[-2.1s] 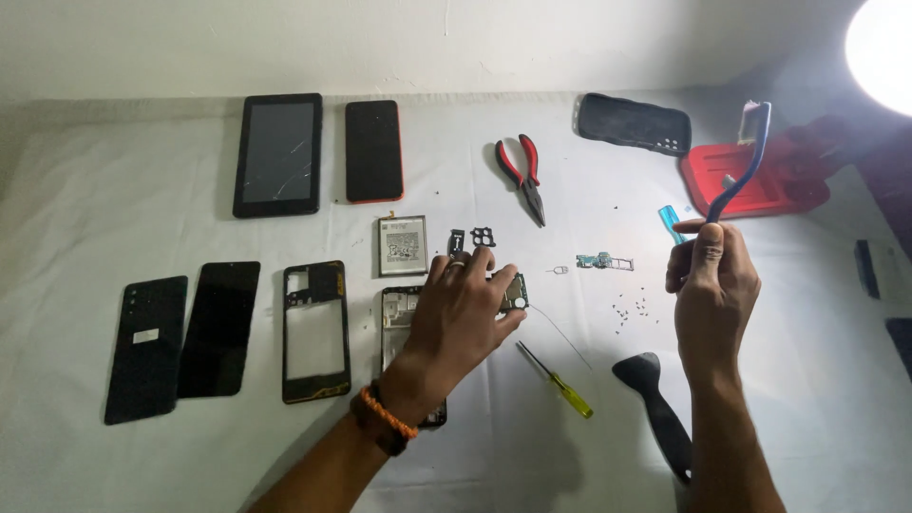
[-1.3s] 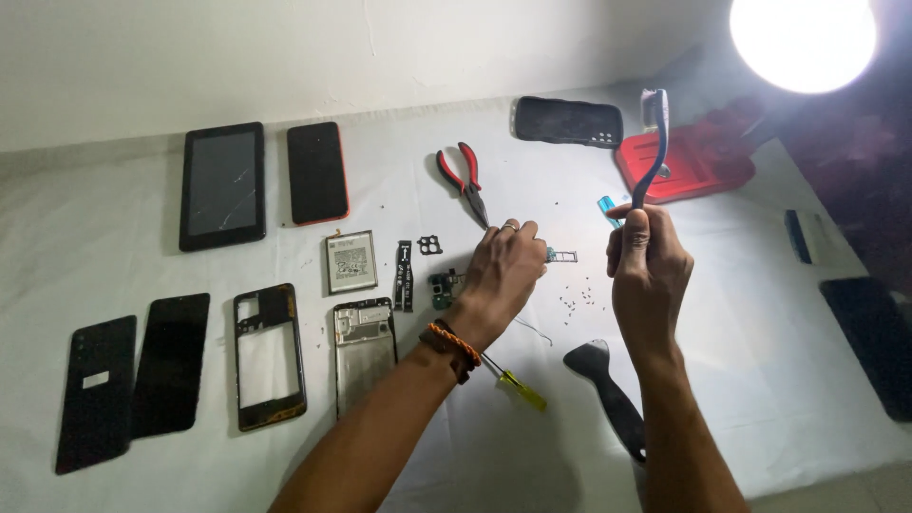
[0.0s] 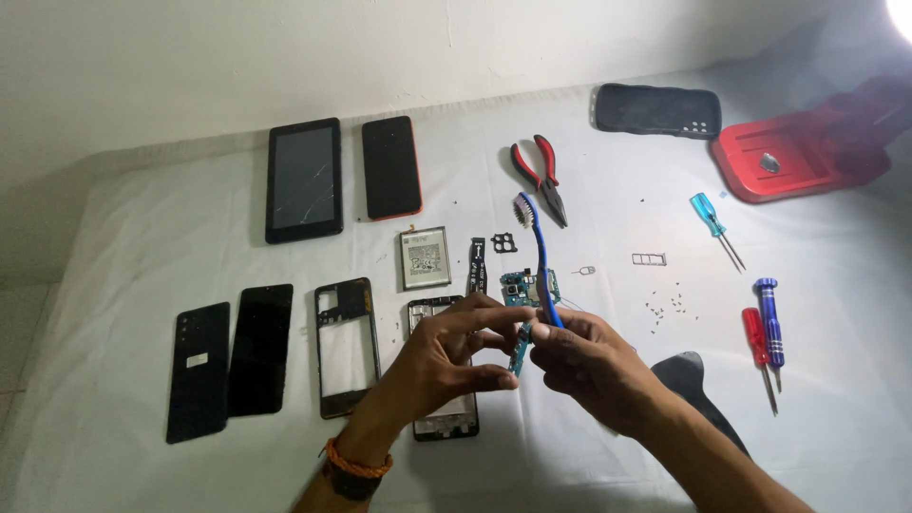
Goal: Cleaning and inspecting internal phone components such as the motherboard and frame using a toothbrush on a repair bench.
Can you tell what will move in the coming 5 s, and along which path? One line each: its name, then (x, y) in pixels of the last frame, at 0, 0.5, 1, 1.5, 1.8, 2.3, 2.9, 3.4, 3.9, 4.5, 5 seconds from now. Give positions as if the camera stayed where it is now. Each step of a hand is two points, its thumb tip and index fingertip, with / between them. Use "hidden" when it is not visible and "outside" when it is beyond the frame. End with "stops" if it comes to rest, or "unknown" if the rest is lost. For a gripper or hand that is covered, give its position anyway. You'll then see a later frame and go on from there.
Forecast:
blue toothbrush: (544, 289) (534, 319) (520, 333) (521, 341) (507, 359) (507, 356) (528, 315) (529, 322) (529, 325) (519, 350) (523, 330)
small teal charging board: (520, 348) (471, 320) (445, 326) (453, 324) (451, 309) (450, 305) (441, 307) (432, 310) (434, 312) (438, 302) (431, 324)
left hand: (517, 385)/(530, 312) (475, 354)/(477, 281) (447, 348)/(455, 283) (457, 350)/(464, 290) (453, 338)/(461, 292) (455, 343)/(464, 289) (455, 333)/(455, 275) (454, 334)/(455, 281) (457, 335)/(458, 282) (455, 345)/(458, 289) (445, 352)/(464, 293)
right hand: (531, 326)/(543, 341) (548, 333)/(531, 353) (531, 345)/(517, 359) (531, 352)/(521, 366) (518, 366)/(505, 375) (519, 365)/(503, 371) (539, 330)/(527, 333) (540, 335)/(527, 342) (544, 341)/(528, 343) (527, 365)/(509, 363) (533, 345)/(521, 346)

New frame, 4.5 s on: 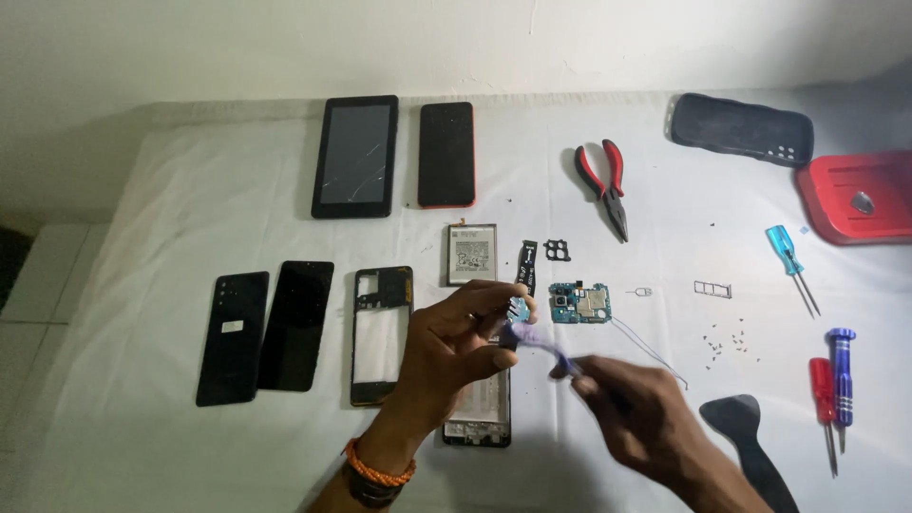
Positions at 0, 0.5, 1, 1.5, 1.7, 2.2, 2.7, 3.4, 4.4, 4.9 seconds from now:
blue toothbrush: (569, 365) (576, 344) (585, 345) (568, 343) (569, 339) (571, 343) (611, 312) (596, 325) (577, 368) (573, 389)
small teal charging board: (517, 313) (513, 338) (537, 331) (514, 304) (518, 305) (497, 287) (565, 343) (569, 379) (523, 330) (528, 337)
left hand: (515, 357)/(519, 295) (511, 366)/(529, 301) (547, 359)/(533, 295) (528, 328)/(497, 272) (537, 335)/(502, 278) (512, 315)/(473, 258) (568, 360)/(565, 314) (580, 417)/(574, 339) (537, 374)/(523, 298) (542, 384)/(528, 305)
right hand: (576, 383)/(555, 377) (586, 363)/(569, 360) (600, 363)/(590, 345) (579, 369)/(567, 371) (581, 365)/(569, 368) (585, 365)/(571, 368) (573, 349)/(569, 369) (572, 376)/(591, 400) (595, 378)/(576, 397) (587, 396)/(566, 402)

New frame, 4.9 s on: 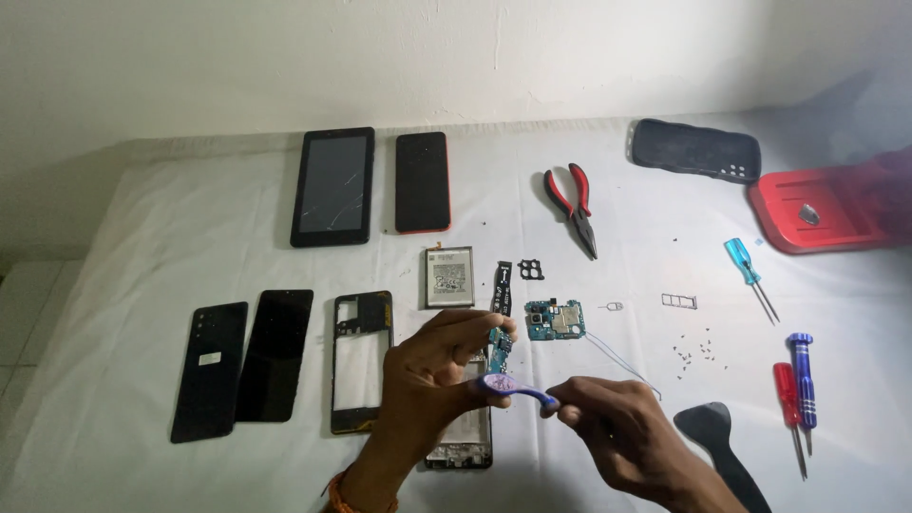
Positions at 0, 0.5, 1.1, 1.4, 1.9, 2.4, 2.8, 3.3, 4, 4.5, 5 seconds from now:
blue toothbrush: (549, 402) (554, 390) (560, 358) (556, 369) (551, 381) (590, 327) (699, 273) (679, 270) (540, 336) (567, 325) (578, 321)
small teal charging board: (499, 352) (498, 349) (495, 356) (472, 345) (478, 343) (566, 387) (669, 296) (646, 298) (639, 295) stops
phone chassis with metal plate: (462, 410) (462, 410) (462, 410) (462, 410) (462, 410) (462, 410) (462, 410) (460, 392) (483, 379) (503, 376) (499, 389)
left hand: (514, 397)/(498, 321) (515, 397)/(497, 317) (511, 388)/(493, 313) (496, 378)/(490, 309) (504, 382)/(495, 312) (565, 425)/(561, 350) (515, 357)/(513, 309) (436, 373)/(436, 328) (468, 361)/(456, 299) (465, 317)/(518, 295) (472, 319)/(520, 282)
right hand: (561, 408)/(544, 415) (568, 395)/(552, 400) (577, 372)/(557, 378) (572, 380)/(552, 387) (565, 392)/(549, 404) (565, 366)/(557, 373) (685, 290)/(697, 317) (670, 284)/(675, 284) (517, 365)/(513, 381) (551, 362)/(534, 355) (595, 329)/(584, 318)

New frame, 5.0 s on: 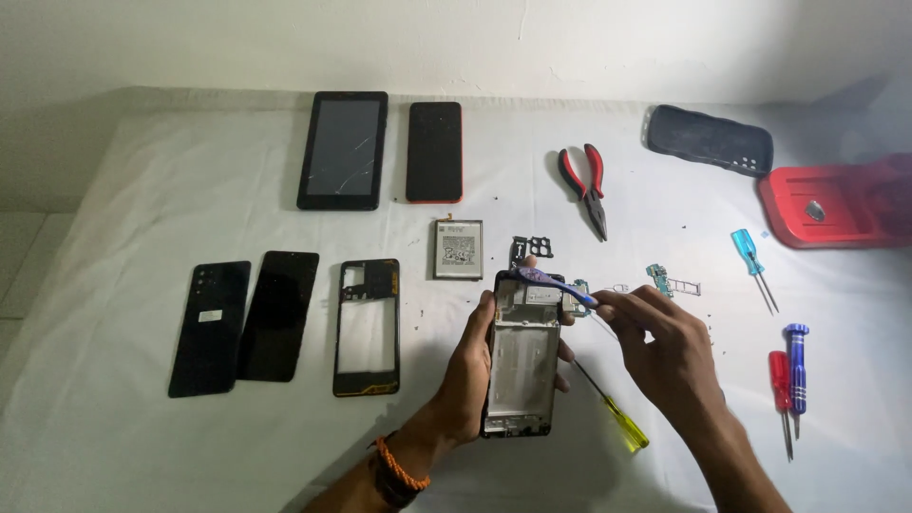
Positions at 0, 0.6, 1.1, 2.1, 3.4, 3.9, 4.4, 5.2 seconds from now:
blue toothbrush: (589, 301) (575, 318) (592, 308) (661, 326) (597, 285) (580, 294) (591, 288) (614, 292)
phone chassis with metal plate: (523, 355) (522, 357) (516, 349) (525, 333) (503, 335) (526, 345) (521, 339) (507, 338)
left hand: (489, 289)/(536, 257) (487, 291)/(531, 256) (473, 279)/(522, 245) (467, 277)/(513, 245) (468, 278)/(515, 246) (493, 290)/(532, 257) (486, 283)/(526, 248) (473, 281)/(518, 245)
right hand: (605, 309)/(594, 299) (584, 327)/(582, 316) (603, 320)/(597, 308) (642, 387)/(536, 450) (612, 288)/(606, 285) (592, 301)/(598, 298) (603, 294)/(606, 296) (625, 297)/(635, 297)

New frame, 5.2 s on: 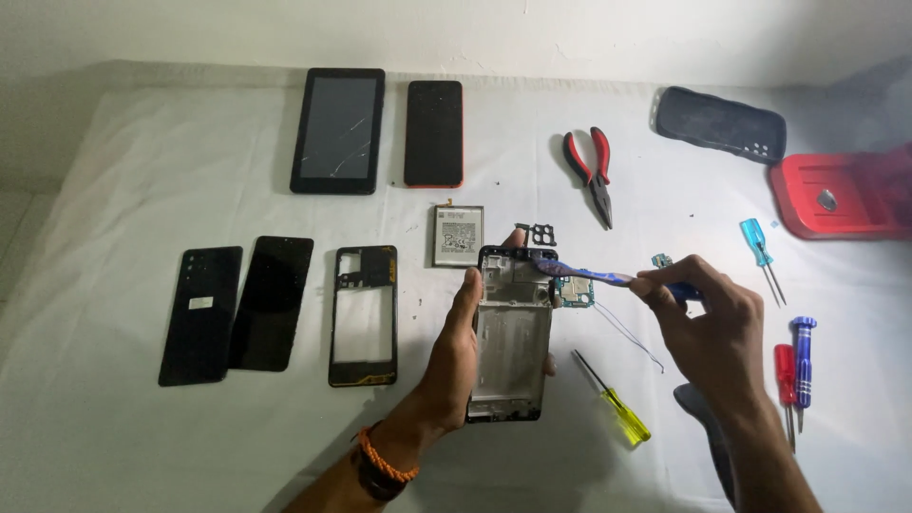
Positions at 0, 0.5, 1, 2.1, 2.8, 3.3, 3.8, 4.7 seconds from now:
blue toothbrush: (620, 281) (602, 295) (583, 297) (574, 303) (576, 342) (550, 352) (553, 349) (560, 345)
phone chassis with metal plate: (512, 335) (502, 328) (508, 334) (490, 326) (456, 302) (452, 300) (445, 296) (440, 298)
left hand: (474, 269)/(521, 231) (461, 264)/(508, 222) (468, 269)/(516, 229) (445, 262)/(491, 215) (397, 249)/(437, 200) (387, 248)/(429, 199) (376, 247)/(419, 197) (372, 247)/(415, 201)
right hand: (631, 286)/(642, 287) (616, 299)/(624, 298) (603, 300)/(603, 302) (589, 306)/(597, 309) (590, 340)/(595, 337) (565, 353)/(566, 350) (567, 350)/(570, 345) (578, 347)/(576, 342)

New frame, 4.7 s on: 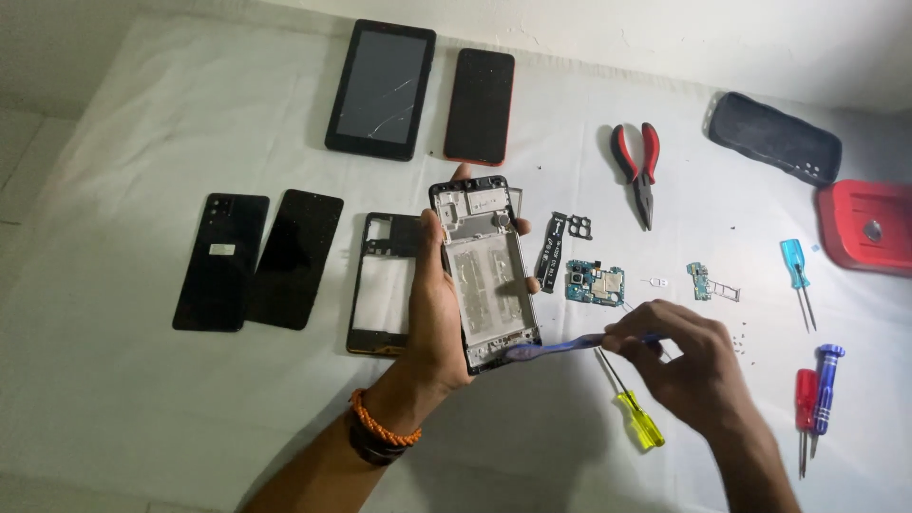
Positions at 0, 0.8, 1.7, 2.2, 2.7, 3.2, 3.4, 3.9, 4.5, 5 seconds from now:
blue toothbrush: (589, 341) (612, 330) (622, 314) (635, 320) (582, 333) (620, 267) (603, 280) (592, 276) (617, 269) (613, 272)
phone chassis with metal plate: (484, 275) (489, 276) (489, 274) (525, 265) (523, 289) (551, 308) (549, 306) (542, 304) (525, 303) (524, 295)
left hand: (424, 213)/(469, 171) (429, 213)/(472, 174) (425, 217)/(468, 167) (499, 247)/(464, 202) (492, 243)/(560, 234) (528, 247)/(550, 205) (524, 244)/(554, 205) (521, 246)/(541, 202) (505, 245)/(552, 243) (503, 233)/(543, 220)
right hand: (607, 344)/(607, 340) (630, 333)/(633, 332) (634, 338)/(597, 346) (569, 345)/(578, 357) (589, 351)/(560, 341) (649, 290)/(636, 275) (622, 304)/(621, 283) (613, 307)/(617, 286) (636, 297)/(632, 282) (632, 301)/(630, 280)

